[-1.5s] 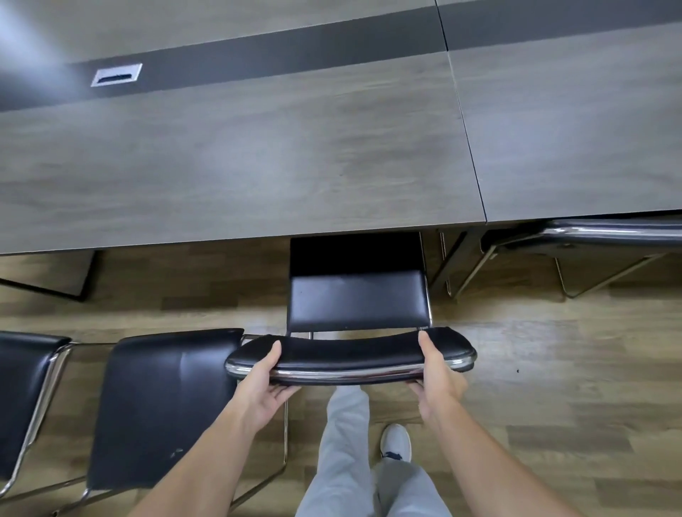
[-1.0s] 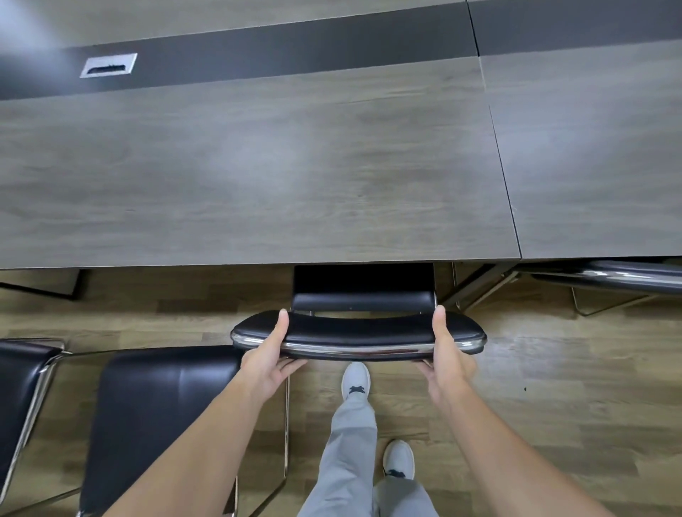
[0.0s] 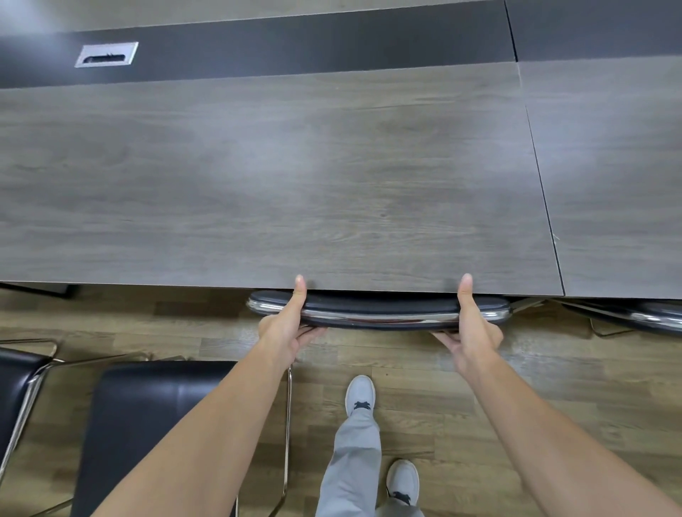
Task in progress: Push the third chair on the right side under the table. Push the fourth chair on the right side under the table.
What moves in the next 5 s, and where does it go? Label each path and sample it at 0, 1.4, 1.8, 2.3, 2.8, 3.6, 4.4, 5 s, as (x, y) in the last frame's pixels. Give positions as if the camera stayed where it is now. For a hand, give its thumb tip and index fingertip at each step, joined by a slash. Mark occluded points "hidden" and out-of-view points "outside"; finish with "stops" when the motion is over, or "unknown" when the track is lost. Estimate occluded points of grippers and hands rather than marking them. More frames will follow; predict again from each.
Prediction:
black chair with chrome frame: (378, 310) (393, 306) stops
left hand: (310, 280)/(307, 303) (297, 390)/(260, 349) outside/(170, 445) unknown
right hand: (463, 275)/(463, 309) (540, 394)/(542, 347) outside/(591, 453) unknown

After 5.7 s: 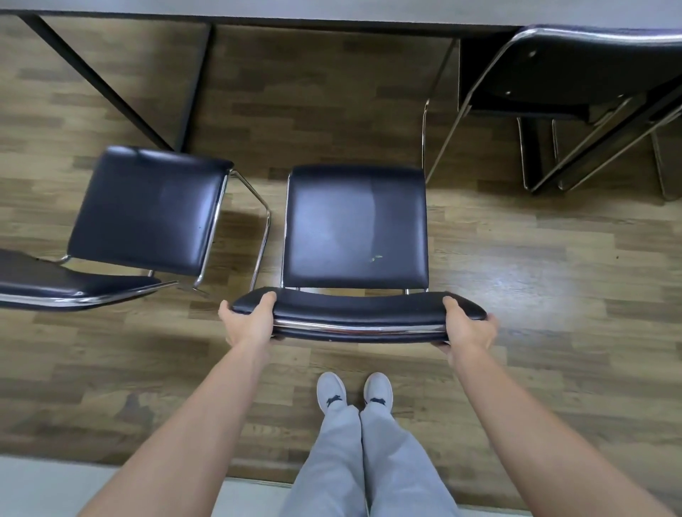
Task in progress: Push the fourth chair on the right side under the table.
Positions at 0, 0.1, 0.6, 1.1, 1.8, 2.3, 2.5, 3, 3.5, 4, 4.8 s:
black chair with chrome frame: (356, 277) (357, 277) (356, 279) (354, 254) (350, 224) (352, 201) (352, 191) (356, 171) (363, 163) (362, 152) (367, 112)
left hand: (274, 293)/(227, 300) (268, 291)/(229, 297) (256, 295)/(233, 298) (254, 257)/(230, 263) (250, 207)/(227, 214) (257, 173)/(236, 181) (259, 161)/(239, 169) (266, 131)/(245, 140) (278, 105)/(258, 115) (282, 95)/(259, 106) (290, 42)/(268, 61)
right hand: (444, 297)/(478, 309) (442, 292)/(482, 303) (458, 299)/(482, 308) (447, 267)/(470, 277) (431, 218)/(452, 231) (435, 184)/(456, 197) (435, 171)/(455, 184) (438, 143)/(459, 154) (444, 111)/(464, 123) (443, 96)/(465, 109) (460, 41)/(466, 70)

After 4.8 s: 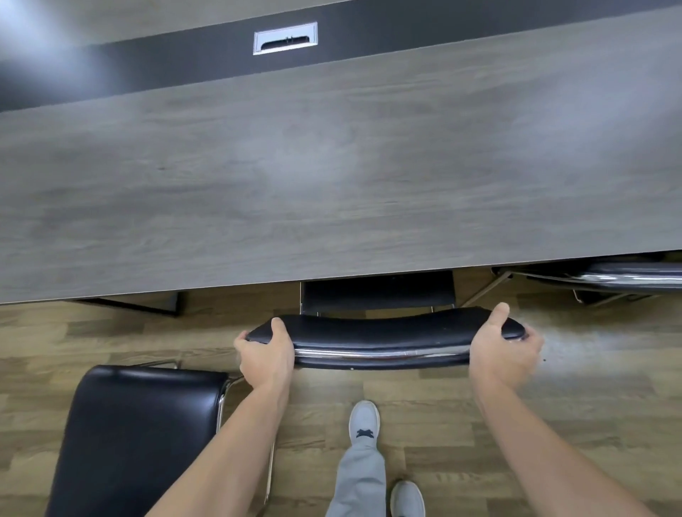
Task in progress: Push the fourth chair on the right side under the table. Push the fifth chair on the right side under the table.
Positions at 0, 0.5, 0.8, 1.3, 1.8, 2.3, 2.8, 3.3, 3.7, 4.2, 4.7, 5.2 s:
black chair with chrome frame: (384, 335) (389, 313) (392, 306) (393, 299) (385, 277) stops
left hand: (274, 319)/(250, 334) (281, 274)/(256, 298) (283, 261)/(258, 287) (290, 265)/(258, 284) (293, 303)/(257, 319) (291, 396)/(254, 379) outside/(315, 497) outside outside outside outside outside
right hand: (512, 307)/(522, 325) (521, 270)/(520, 291) (519, 255)/(521, 275) (511, 252)/(520, 276) (496, 295)/(512, 311) (525, 366)/(530, 346) outside/(589, 466) outside outside outside outside outside

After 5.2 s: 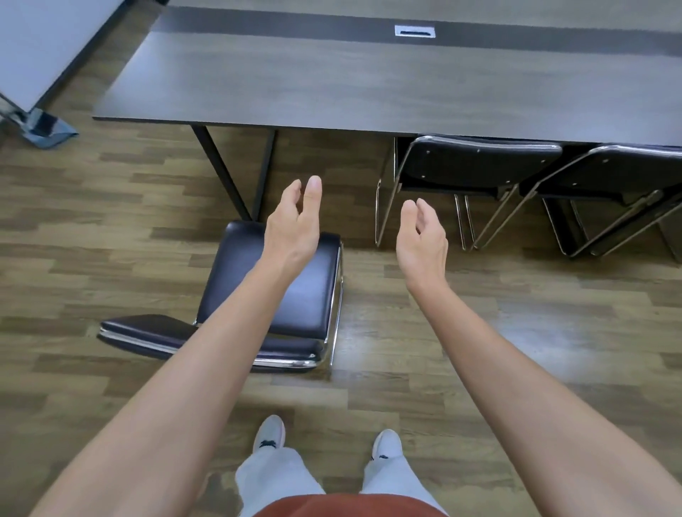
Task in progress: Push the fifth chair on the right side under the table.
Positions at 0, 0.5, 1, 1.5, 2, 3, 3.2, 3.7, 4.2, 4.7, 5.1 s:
black chair with chrome frame: (266, 314) (266, 314) (266, 314) (259, 315) (258, 320) (266, 280) (270, 270) (280, 236) (281, 214) (276, 199) (272, 180)
left hand: (315, 177)/(300, 178) (181, 211)/(185, 209) (149, 302)/(133, 297) (137, 317)/(95, 315) (131, 319)/(100, 319) (162, 267)/(131, 271) (170, 256)/(141, 260) (194, 218)/(166, 224) (203, 191)/(178, 198) (206, 163)/(181, 169) (209, 140)/(185, 154)
right hand: (411, 203)/(413, 199) (277, 231)/(302, 226) (271, 311)/(307, 311) (284, 335)/(312, 351) (298, 346)/(313, 347) (316, 292)/(330, 294) (320, 276)/(335, 279) (332, 231)/(345, 235) (336, 202)/(348, 208) (331, 165)/(341, 180) (334, 139)/(341, 166)

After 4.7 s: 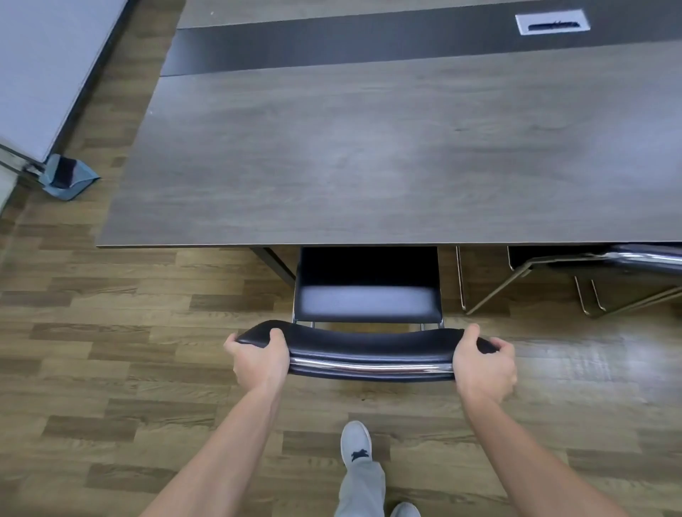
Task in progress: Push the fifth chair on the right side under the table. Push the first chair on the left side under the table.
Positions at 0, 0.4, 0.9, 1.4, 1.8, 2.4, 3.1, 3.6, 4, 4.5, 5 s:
black chair with chrome frame: (370, 339) (362, 314) (367, 283) (371, 262) (372, 263) (362, 266) stops
left hand: (273, 331)/(236, 337) (272, 289)/(239, 307) (275, 253)/(243, 274) (284, 223)/(246, 247) (285, 224)/(243, 249) (279, 182)/(254, 195) outside outside outside outside outside
right hand: (479, 326)/(490, 339) (487, 288)/(485, 311) (485, 253)/(480, 275) (485, 220)/(478, 251) (480, 224)/(488, 255) (427, 173)/(454, 175) outside outside outside/(53, 17) outside outside

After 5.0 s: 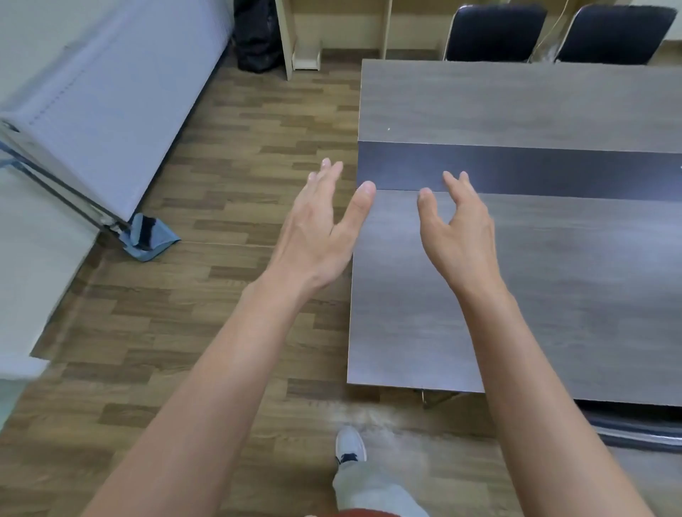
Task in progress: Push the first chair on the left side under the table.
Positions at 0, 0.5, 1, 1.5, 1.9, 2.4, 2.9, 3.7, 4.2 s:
left hand: (369, 185)/(339, 159) (332, 138)/(319, 121) (235, 139)/(254, 121) (246, 112)/(268, 97) (304, 78)/(326, 73) (301, 56)/(330, 56) (258, 31)/(291, 25) outside outside
right hand: (428, 189)/(448, 169) (392, 161)/(420, 150) (318, 164)/(361, 160) (321, 133)/(364, 136) (366, 103)/(403, 114) (339, 92)/(375, 107) (273, 69)/(303, 83) (340, 14)/(364, 25) (334, 4)/(354, 13)

